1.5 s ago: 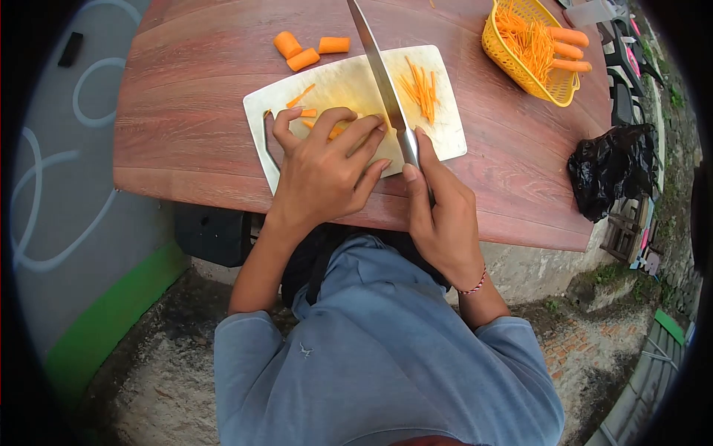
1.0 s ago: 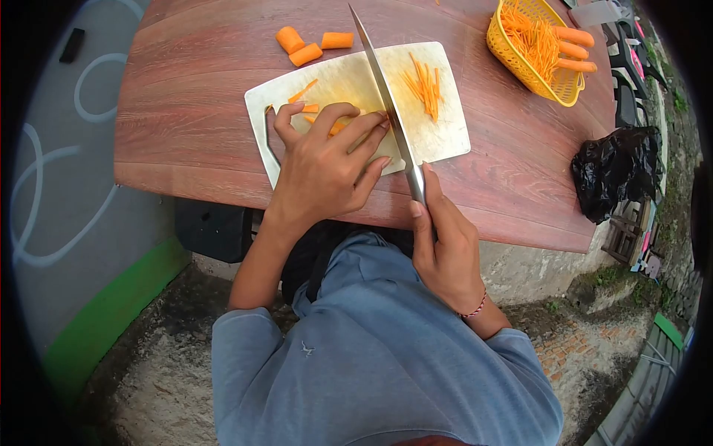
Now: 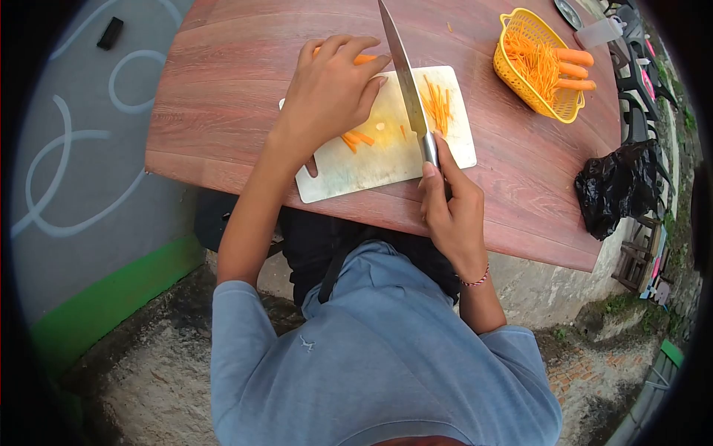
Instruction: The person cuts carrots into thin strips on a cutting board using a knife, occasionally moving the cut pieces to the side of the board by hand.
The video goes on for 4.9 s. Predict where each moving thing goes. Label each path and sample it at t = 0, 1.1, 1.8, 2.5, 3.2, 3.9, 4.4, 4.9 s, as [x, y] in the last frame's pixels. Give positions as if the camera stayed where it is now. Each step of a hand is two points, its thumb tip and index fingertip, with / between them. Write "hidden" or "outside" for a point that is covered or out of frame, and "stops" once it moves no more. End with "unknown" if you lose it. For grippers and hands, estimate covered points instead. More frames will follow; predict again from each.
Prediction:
large steel kitchen knife: [412, 103] [395, 125] [421, 109] [422, 119] [420, 116] [400, 118] [399, 124] [401, 129]
thin carrot slice: [363, 138] [364, 139] [374, 139] [381, 136] [389, 132] [395, 129] stops
left hand: [374, 77]/[380, 63] [350, 149]/[351, 133] [363, 141]/[368, 135] [376, 135]/[374, 127] [376, 154]/[382, 146] [388, 141]/[386, 130] stops
right hand: [424, 169]/[432, 140] [420, 195]/[423, 165] [440, 178]/[443, 151] [438, 184]/[444, 153] [440, 184]/[443, 157] [423, 183]/[425, 158] [419, 190]/[423, 160] [420, 194]/[424, 159]

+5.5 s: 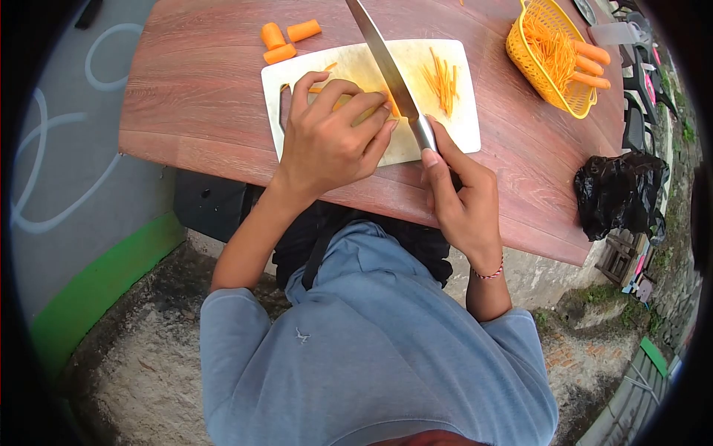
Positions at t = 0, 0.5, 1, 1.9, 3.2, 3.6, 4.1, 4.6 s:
large steel kitchen knife: [401, 95] [400, 114] [404, 87] [402, 117] [401, 113] [395, 102] [415, 84] [439, 90]
left hand: [387, 123]/[382, 111] [384, 123]/[384, 112] [383, 124]/[382, 110] [383, 124]/[378, 113] [384, 127]/[380, 112] [385, 127]/[381, 111] [385, 130]/[387, 113] [353, 148]/[354, 130]
right hand: [422, 156]/[423, 126] [417, 178]/[424, 140] [423, 145]/[425, 118] [419, 190]/[425, 155] [417, 180]/[422, 146] [408, 162]/[418, 129] [432, 147]/[435, 119] [450, 148]/[451, 120]

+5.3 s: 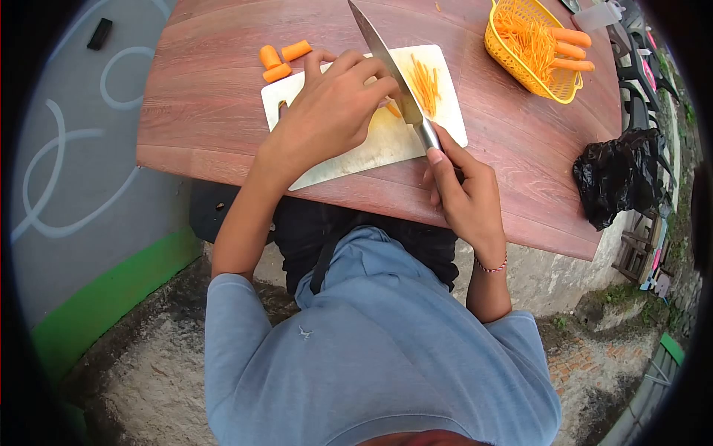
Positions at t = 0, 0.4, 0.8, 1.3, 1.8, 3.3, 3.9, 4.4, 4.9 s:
large steel kitchen knife: [407, 101] [396, 103] [394, 105] [389, 103] [394, 92] [393, 106] [390, 105] [386, 100] [398, 104]
left hand: [374, 102]/[383, 95] [376, 138]/[379, 118] [376, 140]/[381, 116] [374, 140]/[381, 115] [373, 143]/[380, 118] [372, 144]/[379, 118] [372, 146]/[380, 119] [371, 144]/[378, 117] [374, 138]/[370, 105]
right hand: [429, 154]/[428, 129] [423, 159]/[421, 131] [416, 166]/[419, 139] [405, 162]/[411, 132] [412, 144]/[414, 120] [412, 163]/[414, 135] [406, 165]/[411, 136] [406, 156]/[410, 127] [419, 161]/[420, 132]

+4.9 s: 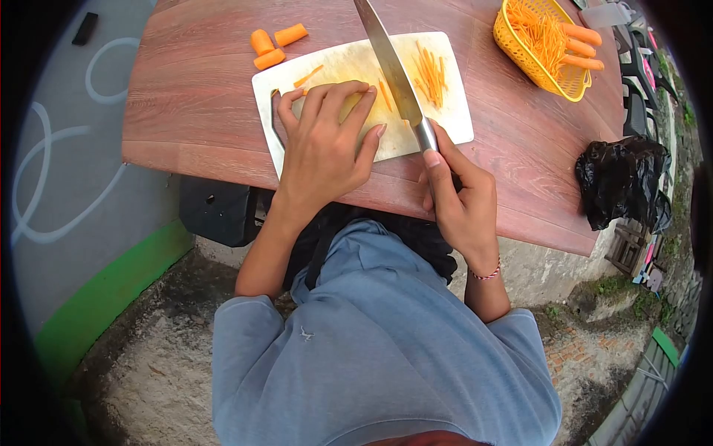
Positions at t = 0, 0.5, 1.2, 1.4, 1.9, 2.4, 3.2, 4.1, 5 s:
large steel kitchen knife: [403, 95] [403, 96] [399, 98] [399, 99] [396, 101] [398, 102] [391, 100] [391, 84] [418, 96]
left hand: [375, 131]/[372, 95] [375, 131]/[375, 94] [379, 132]/[376, 89] [379, 131]/[373, 89] [380, 132]/[374, 94] [377, 132]/[374, 93] [376, 132]/[374, 93] [373, 133]/[373, 106] [373, 143]/[375, 123]
right hand: [425, 157]/[425, 126] [423, 160]/[424, 129] [420, 163]/[423, 133] [421, 163]/[423, 133] [416, 164]/[417, 134] [416, 164]/[417, 133] [407, 161]/[410, 133] [415, 143]/[415, 113] [432, 163]/[433, 133]

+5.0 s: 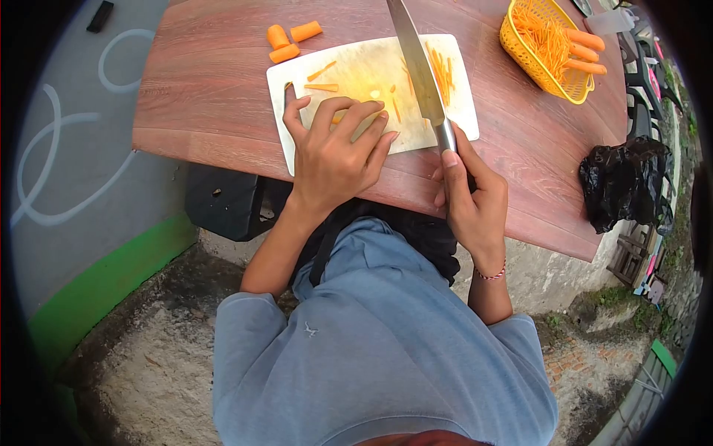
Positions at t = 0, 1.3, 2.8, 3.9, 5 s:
large steel kitchen knife: [427, 94] [417, 93] [415, 102] [403, 98] [407, 96]
narrow carrot slice: [338, 120] [338, 120] [338, 120] [399, 107] [400, 101]
left hand: [382, 137]/[384, 118] [450, 157]/[449, 101] [374, 92]/[383, 83] [391, 121]/[390, 113] [394, 117]/[391, 110]
right hand: [438, 157]/[441, 130] [441, 166]/[447, 131] [438, 172]/[447, 146] [426, 173]/[433, 146] [426, 161]/[429, 140]

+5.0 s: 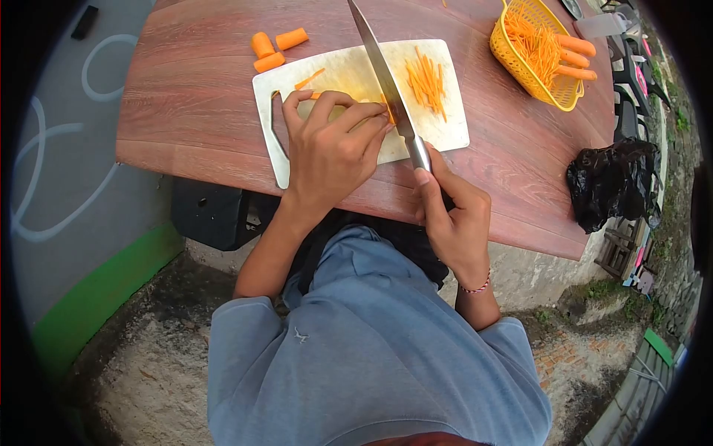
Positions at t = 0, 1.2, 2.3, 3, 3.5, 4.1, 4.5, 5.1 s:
large steel kitchen knife: [397, 107] [397, 112] [387, 116] [443, 99] [453, 98] [408, 95] [438, 103] [392, 115]
narrow carrot slice: [389, 113] [389, 118] [398, 166] [418, 128] [423, 101] hidden hidden hidden
small carrot stick: [316, 95] [316, 95] [316, 95] [316, 95] [316, 95] [316, 95] [330, 113] [347, 135]
left hand: [383, 129]/[380, 121] [387, 136]/[381, 122] [360, 135]/[365, 122] [395, 162]/[409, 149] [413, 110]/[415, 102] [429, 155]/[428, 107] [368, 114]/[365, 92] [345, 128]/[344, 117]
right hand: [416, 175]/[419, 152] [417, 177]/[421, 152] [414, 179]/[414, 152] [455, 160]/[458, 132] [465, 162]/[466, 132] [436, 179]/[446, 144] [446, 176]/[459, 141] [421, 181]/[423, 153]

